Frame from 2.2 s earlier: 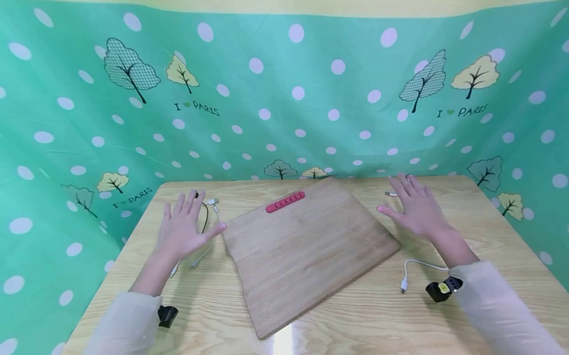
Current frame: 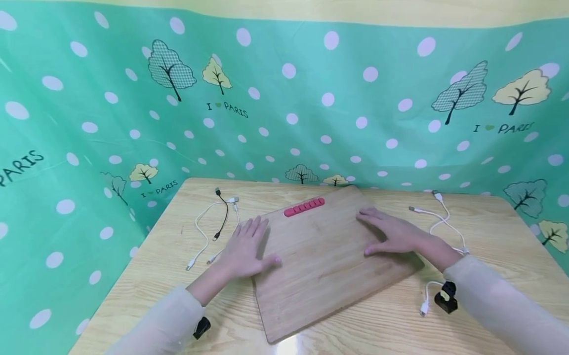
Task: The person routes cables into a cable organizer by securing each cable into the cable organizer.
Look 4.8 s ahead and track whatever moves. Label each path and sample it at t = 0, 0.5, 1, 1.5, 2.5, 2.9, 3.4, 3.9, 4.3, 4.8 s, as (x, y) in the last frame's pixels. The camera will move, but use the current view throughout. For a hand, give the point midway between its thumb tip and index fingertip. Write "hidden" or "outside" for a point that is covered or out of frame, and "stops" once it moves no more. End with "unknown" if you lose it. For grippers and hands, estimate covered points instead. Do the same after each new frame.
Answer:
left hand: (269, 239) (272, 247) (272, 252) (274, 257) unknown

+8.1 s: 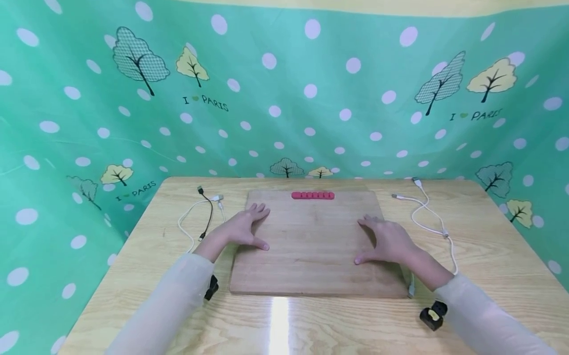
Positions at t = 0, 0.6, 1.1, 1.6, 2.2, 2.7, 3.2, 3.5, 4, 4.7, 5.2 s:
short white USB cable: (223, 217) (223, 217) (223, 217) (223, 217) (223, 217) (223, 217) (223, 217) (223, 217) (230, 247) (236, 240) (238, 241)
right hand: (355, 242) (356, 241) (356, 242) (356, 243) (356, 236) (348, 233) (343, 231) (337, 230) (323, 227) (305, 226) (296, 227)

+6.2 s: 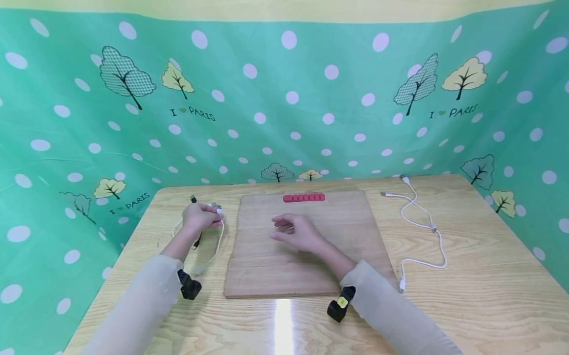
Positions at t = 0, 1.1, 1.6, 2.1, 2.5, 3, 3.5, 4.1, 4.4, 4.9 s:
short white USB cable: (219, 244) (233, 231) (239, 224) (248, 223) (254, 220) (265, 220) (277, 217) (291, 215) (294, 215) (297, 216)
left hand: (214, 215) (225, 206) (232, 196) (239, 191) (244, 189) (255, 189) (269, 187) (284, 185) (288, 185) (291, 187)

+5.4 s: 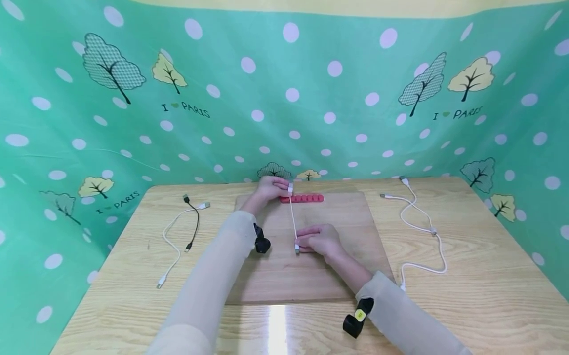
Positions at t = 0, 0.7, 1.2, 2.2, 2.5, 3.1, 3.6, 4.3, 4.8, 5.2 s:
left hand: (287, 190) (287, 190) (287, 189) (287, 188) (287, 188) (286, 188) (285, 189) (274, 186) (261, 191) (252, 195)

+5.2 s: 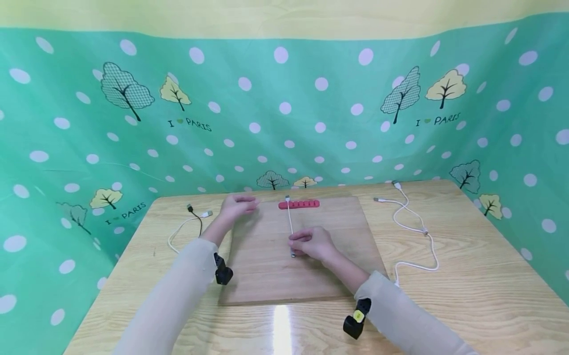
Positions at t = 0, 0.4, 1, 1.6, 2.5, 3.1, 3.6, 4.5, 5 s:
left hand: (251, 201) (241, 202) (216, 200) (201, 199) (185, 205) (182, 208) (186, 209) (183, 205) (181, 205)
right hand: (286, 244) (283, 245) (275, 247) (267, 246) (256, 245) (252, 246) (247, 245) stops

